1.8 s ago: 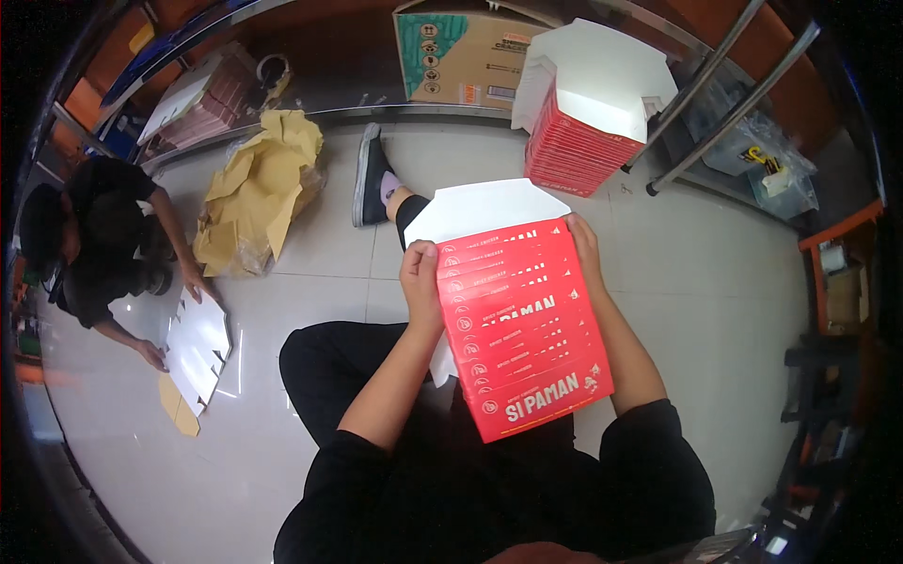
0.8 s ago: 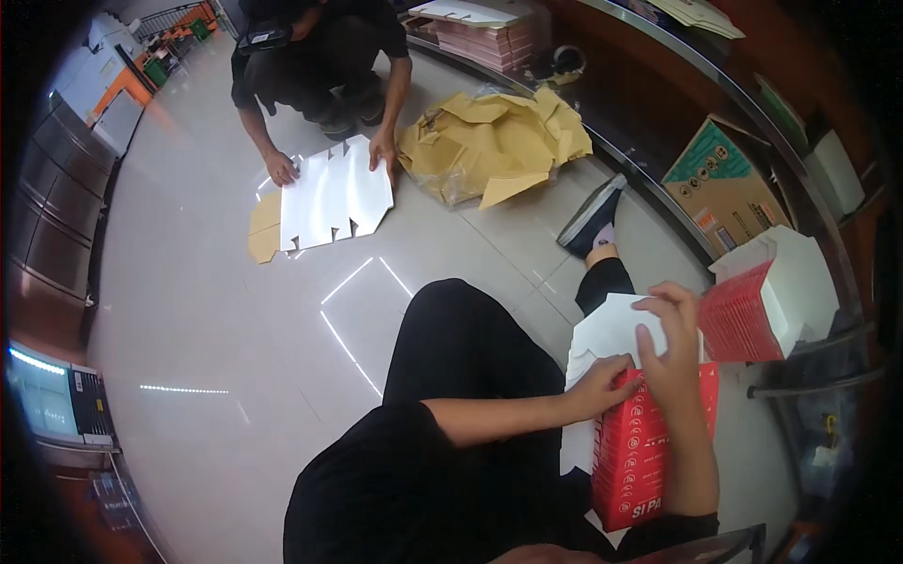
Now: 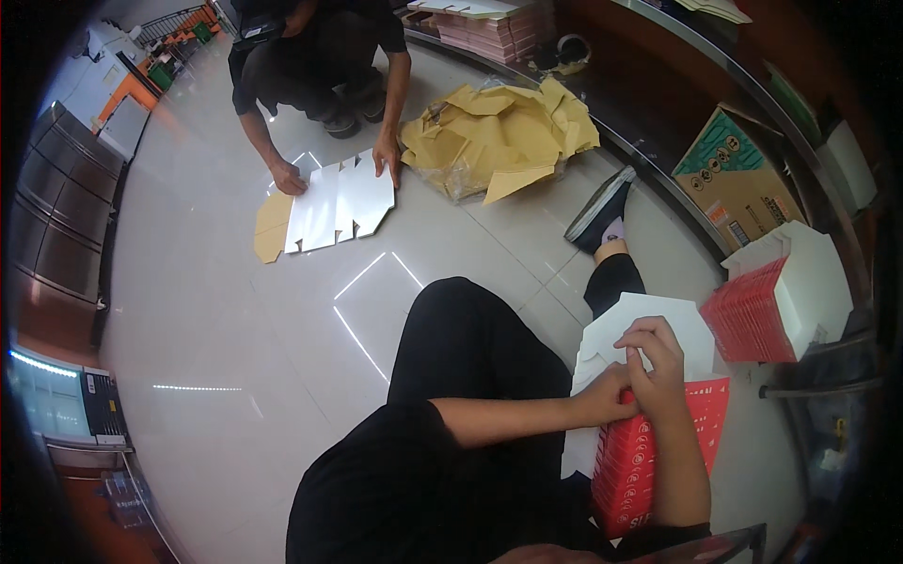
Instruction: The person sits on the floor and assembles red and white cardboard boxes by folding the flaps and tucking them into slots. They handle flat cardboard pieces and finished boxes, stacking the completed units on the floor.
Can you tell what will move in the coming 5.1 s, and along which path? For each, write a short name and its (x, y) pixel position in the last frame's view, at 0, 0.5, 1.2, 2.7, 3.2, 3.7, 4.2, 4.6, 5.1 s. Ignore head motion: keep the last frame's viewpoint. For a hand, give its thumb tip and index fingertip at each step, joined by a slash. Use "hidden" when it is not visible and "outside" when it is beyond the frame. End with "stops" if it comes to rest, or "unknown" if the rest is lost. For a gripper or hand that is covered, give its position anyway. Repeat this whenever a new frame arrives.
stack of nested red and white Si Paman boxes: (650, 429) (649, 428) (649, 426) (644, 420) (642, 422) (642, 423) (644, 423) (638, 421) (630, 415)
left hand: (642, 404)/(652, 382) (636, 408)/(647, 380) (638, 405)/(647, 376) (328, 254)/(333, 259) (353, 239)/(354, 245) (387, 273)/(392, 267) (386, 273)/(391, 267) (351, 257)/(357, 255) (350, 260)/(353, 253)
right hand: (634, 349)/(627, 345) (628, 356)/(621, 350) (621, 359)/(616, 352) (604, 360)/(596, 352) (600, 362)/(592, 353) (605, 366)/(598, 358) (607, 366)/(599, 359) (609, 364)/(600, 358) (604, 358)/(595, 352)

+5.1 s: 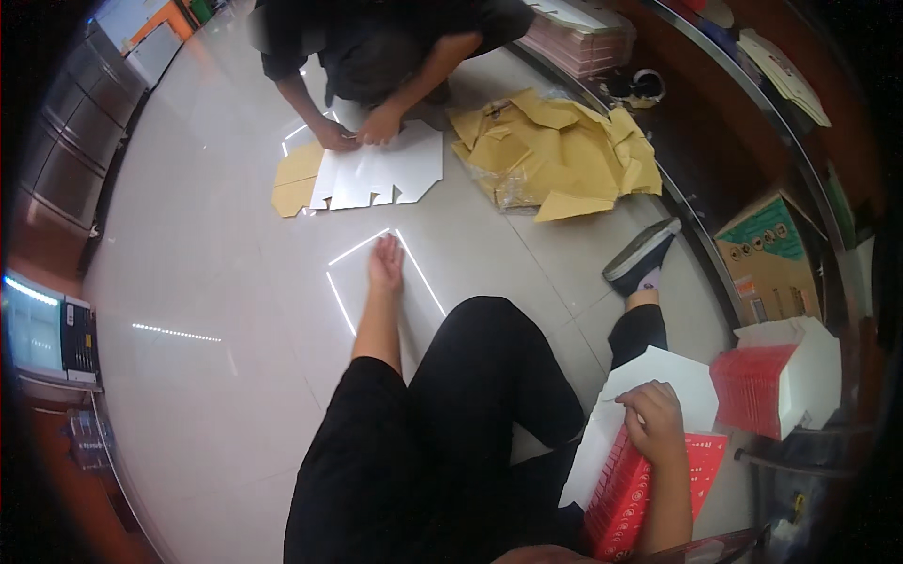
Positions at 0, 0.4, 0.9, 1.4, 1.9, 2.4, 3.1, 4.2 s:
left hand: (376, 242)/(379, 235) (387, 259)/(393, 245) (392, 260)/(396, 248) (392, 260)/(397, 249) (390, 260)/(396, 250) (391, 260)/(396, 249) (390, 258)/(394, 247) (513, 277)/(511, 280)
right hand: (633, 409)/(627, 402) (637, 410)/(632, 403) (640, 415)/(634, 406) (639, 414)/(633, 407) (637, 413)/(632, 407) (636, 412)/(631, 406) (629, 415)/(625, 408) (602, 389)/(598, 388)

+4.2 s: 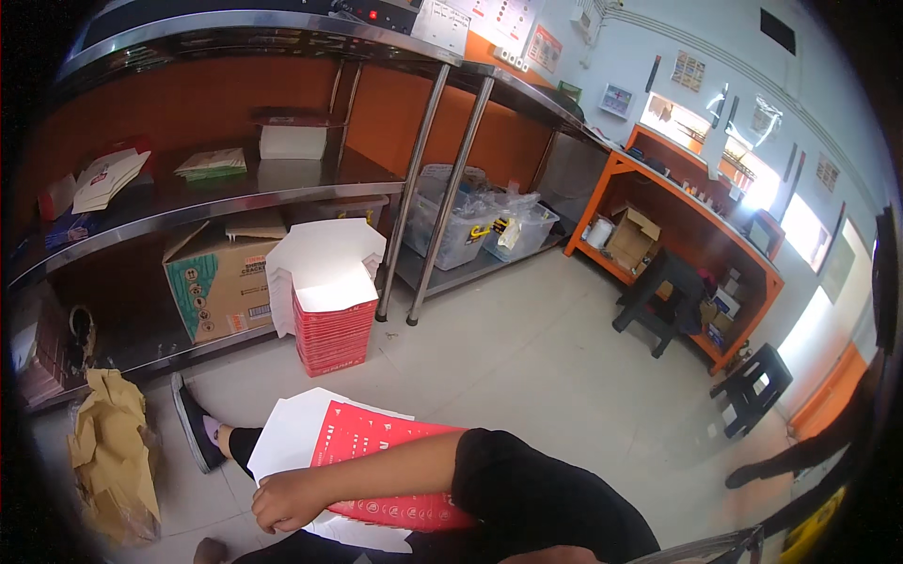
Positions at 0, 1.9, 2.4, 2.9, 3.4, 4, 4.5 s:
stack of nested red and white Si Paman boxes: (374, 465) (353, 495) stops
left hand: (229, 538)/(233, 540) outside outside stops
right hand: (282, 529)/(280, 532) (300, 511)/(294, 514) stops

